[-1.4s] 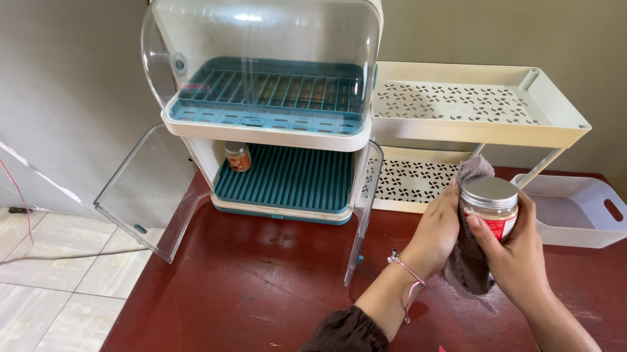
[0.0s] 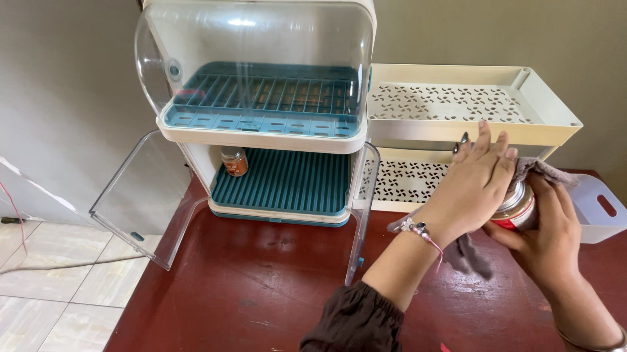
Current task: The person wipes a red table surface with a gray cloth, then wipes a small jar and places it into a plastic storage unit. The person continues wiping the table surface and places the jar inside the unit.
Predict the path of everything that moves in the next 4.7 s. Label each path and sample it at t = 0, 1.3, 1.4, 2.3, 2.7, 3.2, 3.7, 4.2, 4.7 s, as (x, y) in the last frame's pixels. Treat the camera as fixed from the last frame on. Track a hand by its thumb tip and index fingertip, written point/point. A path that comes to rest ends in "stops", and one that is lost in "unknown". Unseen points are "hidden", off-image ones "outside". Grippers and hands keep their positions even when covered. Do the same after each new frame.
red-labeled jar with silver lid: (513, 207) (517, 234) (522, 234) (512, 258) (530, 235) (442, 210) (332, 190) (282, 193) (269, 181)
gray cloth: (480, 210) (484, 220) (485, 254) (481, 271) (481, 262) stops
clear plastic cabinet door: (363, 213) (363, 213) (363, 213) (363, 213) (363, 213) (363, 213) (357, 230) (358, 226) (360, 222)
left hand: (513, 157)/(503, 133) (491, 195)/(503, 198) (503, 203)/(509, 199) (476, 214)/(486, 236) (513, 238)/(495, 212) (452, 256)/(397, 189) (321, 210)/(302, 171) (285, 205)/(265, 181) (270, 195)/(260, 168)
right hand: (485, 220)/(532, 181) (507, 251)/(526, 205) (509, 249)/(530, 200) (511, 283)/(523, 239) (579, 239)/(524, 208) (474, 218)/(426, 176) (328, 203)/(337, 172) (306, 203)/(319, 182) (311, 197)/(320, 180)

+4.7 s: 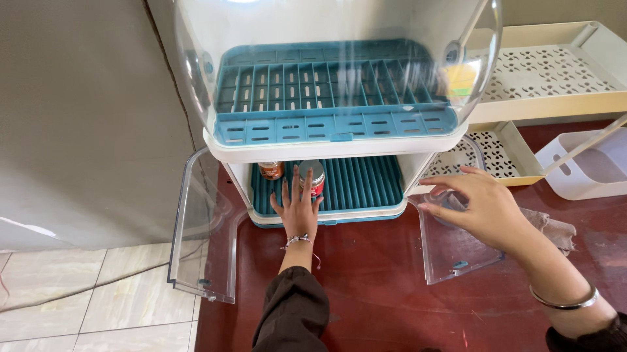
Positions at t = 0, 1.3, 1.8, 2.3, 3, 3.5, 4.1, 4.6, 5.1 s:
red-labeled jar with silver lid: (311, 180) (302, 167) (302, 166) (300, 161) (300, 161) (300, 161) hidden hidden hidden
clear plastic cabinet door: (457, 221) (453, 221) (457, 220) (448, 221) (453, 202) (453, 202) (453, 202) hidden hidden
left hand: (321, 198)/(310, 170) (305, 180)/(295, 155) (296, 184)/(290, 162) (324, 238)/(309, 209) (564, 283)/(523, 231) outside outside outside outside
right hand: (426, 209)/(423, 185) (420, 204)/(420, 181) (427, 203)/(424, 181) (429, 205)/(426, 187) (538, 262)/(520, 215) outside outside outside outside

